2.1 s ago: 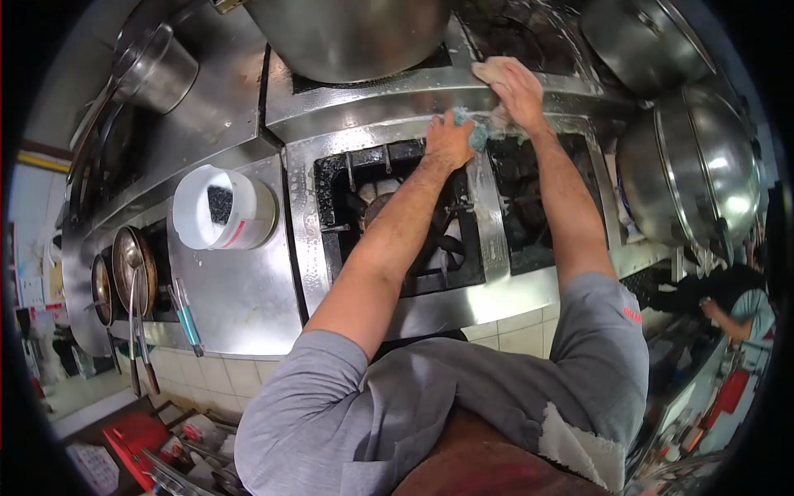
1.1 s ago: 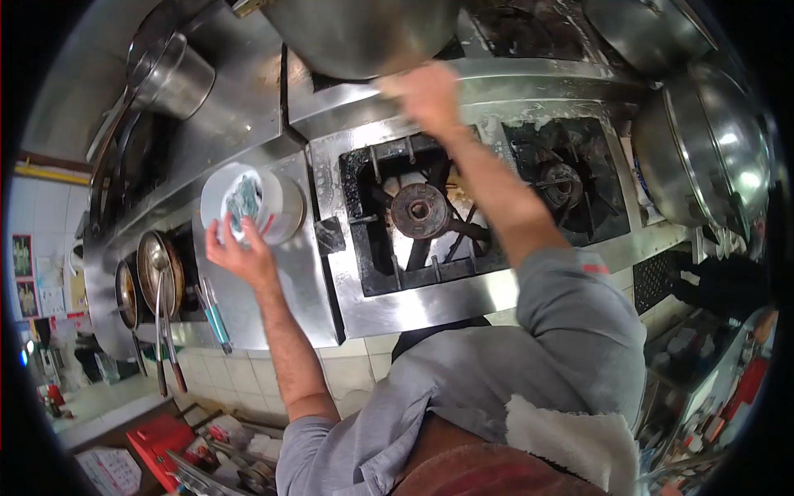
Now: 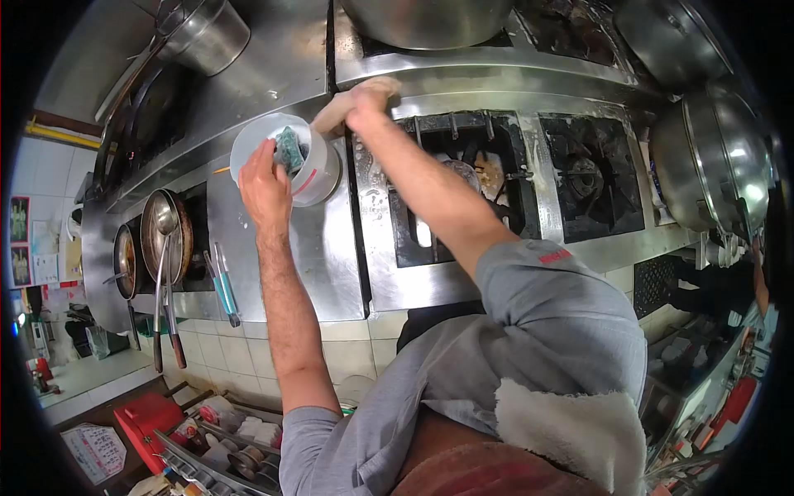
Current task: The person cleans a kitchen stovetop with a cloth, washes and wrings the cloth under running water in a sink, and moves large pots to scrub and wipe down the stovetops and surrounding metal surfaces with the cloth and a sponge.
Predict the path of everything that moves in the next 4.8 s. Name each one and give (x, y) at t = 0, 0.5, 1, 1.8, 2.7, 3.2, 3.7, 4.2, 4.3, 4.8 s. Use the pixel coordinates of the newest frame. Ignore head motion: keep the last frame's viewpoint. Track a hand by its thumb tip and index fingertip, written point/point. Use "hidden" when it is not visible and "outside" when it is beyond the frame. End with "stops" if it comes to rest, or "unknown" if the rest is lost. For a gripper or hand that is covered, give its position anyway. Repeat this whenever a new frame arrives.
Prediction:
beige cleaning cloth: (355, 100) (413, 105) (366, 226) (507, 264) (550, 154) (503, 97) (627, 109) (637, 105) (631, 109) (522, 50)
left hand: (271, 160)/(268, 133) (317, 295)/(301, 283) (306, 290)/(291, 275) (314, 288)/(300, 278) (387, 264)/(357, 267) (384, 265)/(357, 272) (379, 264)/(355, 274) stops
right hand: (367, 80)/(381, 72) (387, 106)/(386, 105) (367, 253)/(353, 245) (513, 277)/(510, 258) (547, 159)/(541, 157) (517, 102)/(512, 101) (636, 110)/(641, 104) (629, 99)/(639, 100) (638, 98)/(644, 101) (524, 61)/(515, 45)

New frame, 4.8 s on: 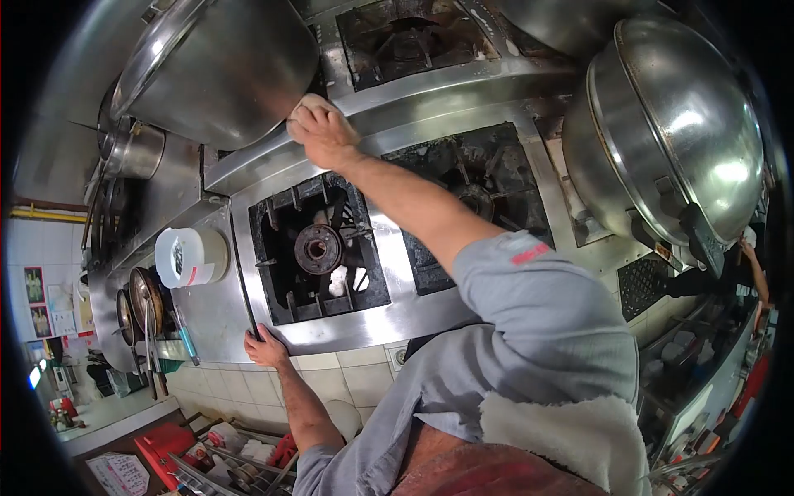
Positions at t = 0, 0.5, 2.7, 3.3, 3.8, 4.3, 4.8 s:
beige cleaning cloth: (310, 114) (517, 62) outside (317, 18) (333, 98) (333, 40) (336, 8)
left hand: (260, 322)/(245, 329) (258, 322)/(245, 329) (247, 321)/(243, 347) (246, 315)/(242, 343) stops
right hand: (317, 123)/(300, 113) (508, 44)/(508, 40) outside (322, 14)/(322, 12) (349, 97)/(346, 101) (341, 33)/(338, 29) outside

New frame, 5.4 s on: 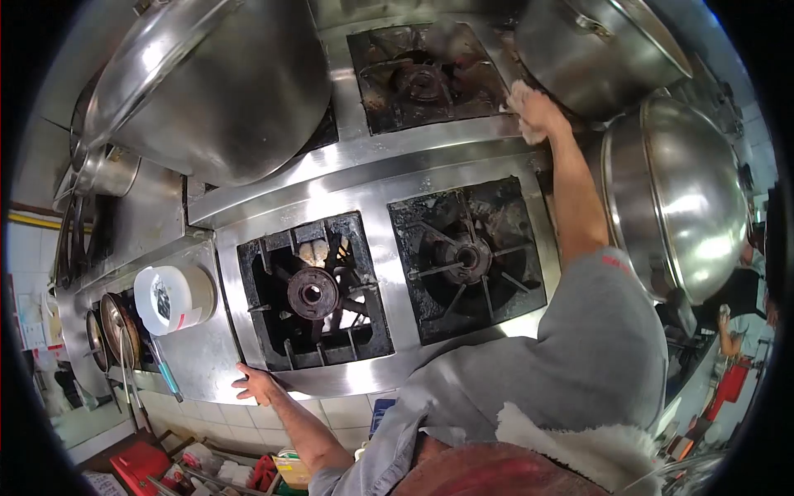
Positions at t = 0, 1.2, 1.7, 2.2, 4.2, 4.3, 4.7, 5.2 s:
beige cleaning cloth: (525, 112) (517, 19) (338, 30) (382, 143) (229, 221) (212, 226) (175, 199) (330, 198)
white plastic bucket: (172, 299) (172, 299) (172, 299) (172, 299) (170, 309) (169, 319) (165, 345) (169, 342)
left hand: (238, 360)/(231, 383) (236, 365)/(230, 385) (237, 359)/(231, 382) (238, 368)/(231, 386) (182, 336)/(174, 341) (181, 348)/(173, 352) (179, 368)/(173, 374) (182, 365)/(173, 369)
right hand: (515, 98)/(518, 96) (485, 14)/(493, 13) (321, 46)/(315, 38) (383, 162)/(380, 141) (207, 221)/(211, 219) (198, 227)/(196, 227) (178, 219)/(186, 199) (338, 205)/(347, 189)

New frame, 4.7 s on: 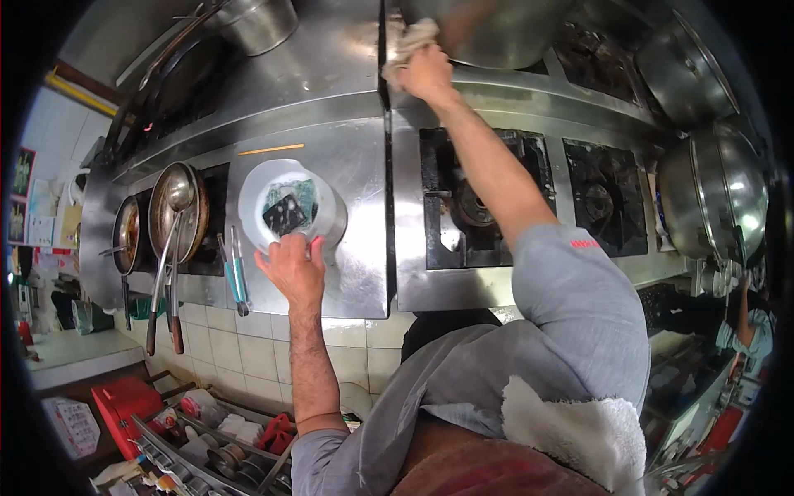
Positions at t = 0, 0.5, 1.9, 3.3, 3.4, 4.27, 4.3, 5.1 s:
beige cleaning cloth: (409, 45) (557, 106) (433, 115) (390, 264) (416, 229) (544, 21) (555, 24) (468, 11)
left hand: (318, 237)/(305, 243) (322, 235)/(305, 238) (322, 230)/(305, 231) (342, 391)/(339, 389) (353, 405)/(352, 404) (286, 292)/(273, 305) stops
right hand: (404, 63)/(418, 51) (564, 113)/(572, 105) (409, 119)/(408, 117) (409, 231)/(387, 234) (445, 198)/(423, 199) outside outside (438, 18)/(430, 1)

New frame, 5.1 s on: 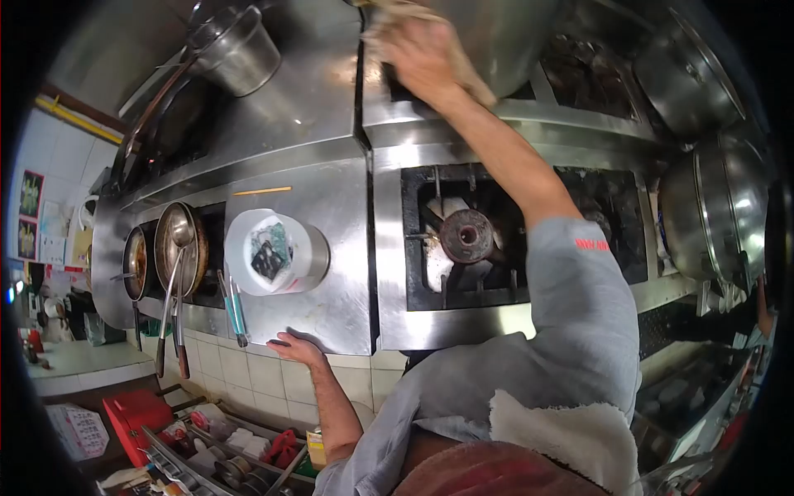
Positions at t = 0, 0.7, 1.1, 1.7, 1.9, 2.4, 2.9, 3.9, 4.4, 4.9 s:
beige cleaning cloth: (434, 43) (562, 36) (396, 61) (547, 57) (537, 75) (415, 92) (299, 304) (189, 435) (171, 398) (106, 358)
left hand: (279, 330)/(269, 338) (278, 328)/(268, 337) (279, 328)/(267, 336) (278, 328)/(268, 336) (278, 330)/(268, 337) (284, 337)/(273, 343) (347, 430)/(331, 431) (311, 454)/(320, 461) (236, 454)/(239, 455) (151, 395)/(153, 393)
right hand: (403, 56)/(392, 38) (556, 29)/(539, 21) (372, 57)/(367, 40) (573, 2)/(556, 5) (552, 53)/(535, 46) (446, 74)/(425, 60) (296, 302)/(283, 266) (185, 436)/(180, 436) (165, 396)/(163, 394) (106, 359)/(103, 355)

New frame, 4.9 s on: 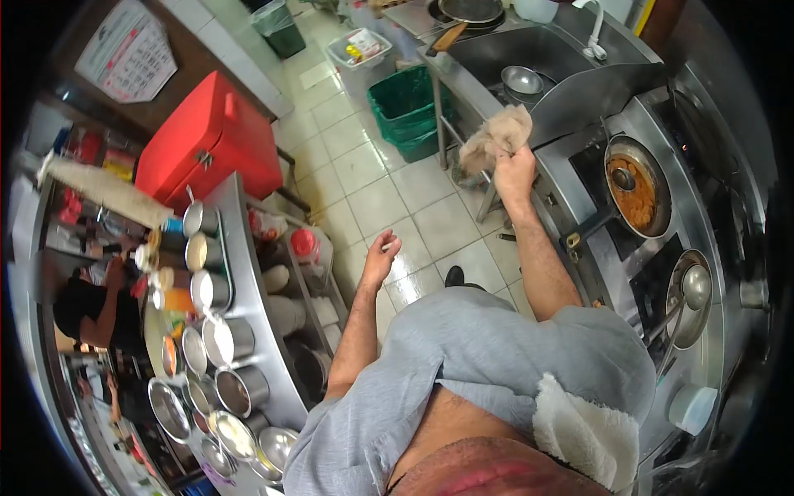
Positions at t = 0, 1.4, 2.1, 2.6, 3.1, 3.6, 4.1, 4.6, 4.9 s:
beige cleaning cloth: (496, 136) (499, 101) (585, 66) (581, 64) (565, 57) (560, 67) (558, 56) (556, 52) (559, 49)
left hand: (399, 237)/(391, 228) (402, 27)/(404, 35) outside (569, 30)/(573, 30) (568, 44)/(576, 42) (564, 41)/(567, 49) (573, 43)/(574, 46) (572, 43)/(572, 46) (574, 38)/(574, 40)
right hand: (495, 139)/(497, 124) (498, 107)/(508, 100) (597, 49)/(601, 60) (593, 44)/(604, 52) (574, 44)/(578, 43) (560, 33)/(562, 39) (598, 52)/(609, 57) stops

